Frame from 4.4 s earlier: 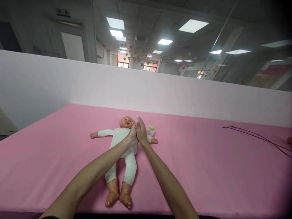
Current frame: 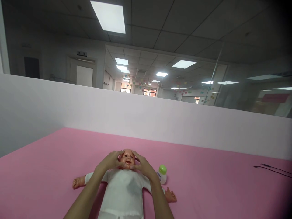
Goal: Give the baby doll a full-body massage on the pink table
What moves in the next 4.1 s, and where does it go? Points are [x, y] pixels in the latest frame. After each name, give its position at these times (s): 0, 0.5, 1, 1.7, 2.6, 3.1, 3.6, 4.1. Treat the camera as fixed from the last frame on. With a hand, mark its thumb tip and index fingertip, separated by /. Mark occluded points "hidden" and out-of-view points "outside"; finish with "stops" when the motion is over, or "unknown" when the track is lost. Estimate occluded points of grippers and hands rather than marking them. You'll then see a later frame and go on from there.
right hand: [130, 167]/[130, 151] [130, 165]/[130, 150] [131, 157]/[133, 150] unknown

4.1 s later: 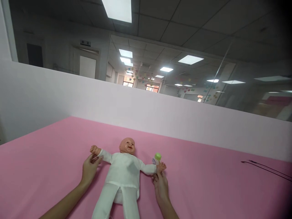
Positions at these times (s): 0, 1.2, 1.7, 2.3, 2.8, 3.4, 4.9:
left hand: [103, 156]/[101, 154] [107, 162]/[108, 157] [108, 165]/[112, 160] [109, 168]/[114, 164] [105, 160]/[104, 156] [111, 175]/[118, 171] [101, 157]/[99, 156]
right hand: [156, 166]/[155, 166] [147, 169]/[148, 164] [141, 174]/[141, 166] [138, 179]/[137, 169] [146, 170]/[146, 164] [135, 182]/[132, 173] [151, 167]/[150, 164]

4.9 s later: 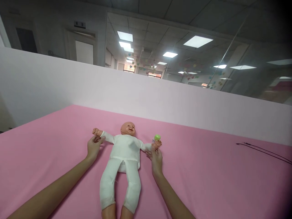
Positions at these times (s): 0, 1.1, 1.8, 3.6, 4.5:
left hand: [106, 137]/[104, 137] [99, 135]/[92, 132] [144, 129]/[147, 132] [125, 144]/[143, 139] unknown
right hand: [152, 145]/[150, 144] [161, 145]/[164, 145] [160, 139]/[159, 134] [135, 147]/[136, 132] [141, 150]/[146, 144]

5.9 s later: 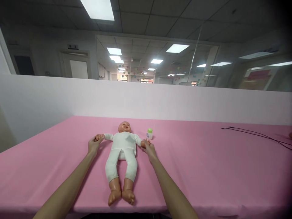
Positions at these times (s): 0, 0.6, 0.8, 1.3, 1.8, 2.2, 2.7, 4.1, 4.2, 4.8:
left hand: [104, 137]/[101, 138] [107, 155]/[108, 160] [108, 146]/[110, 146] [114, 129]/[112, 133] [109, 150]/[112, 148] [109, 135]/[108, 131] [114, 134]/[112, 137] [113, 136]/[113, 133] [110, 141]/[111, 138] [113, 133]/[113, 135]
right hand: [144, 139]/[142, 141] [140, 155]/[138, 155] [139, 146]/[137, 147] [133, 129]/[132, 133] [137, 148]/[135, 144] [138, 136]/[141, 132] [134, 134]/[136, 138] [137, 137]/[138, 137] [138, 141]/[137, 139] [135, 137]/[136, 140]

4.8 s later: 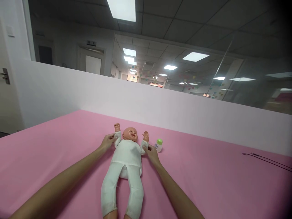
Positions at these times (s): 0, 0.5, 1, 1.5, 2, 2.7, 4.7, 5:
right hand: [143, 147]/[143, 149] [143, 148]/[143, 148] [144, 151]/[144, 151] [140, 144]/[144, 148] [145, 160]/[143, 158] [164, 156]/[166, 156] [135, 145]/[137, 131] [127, 148]/[131, 132]

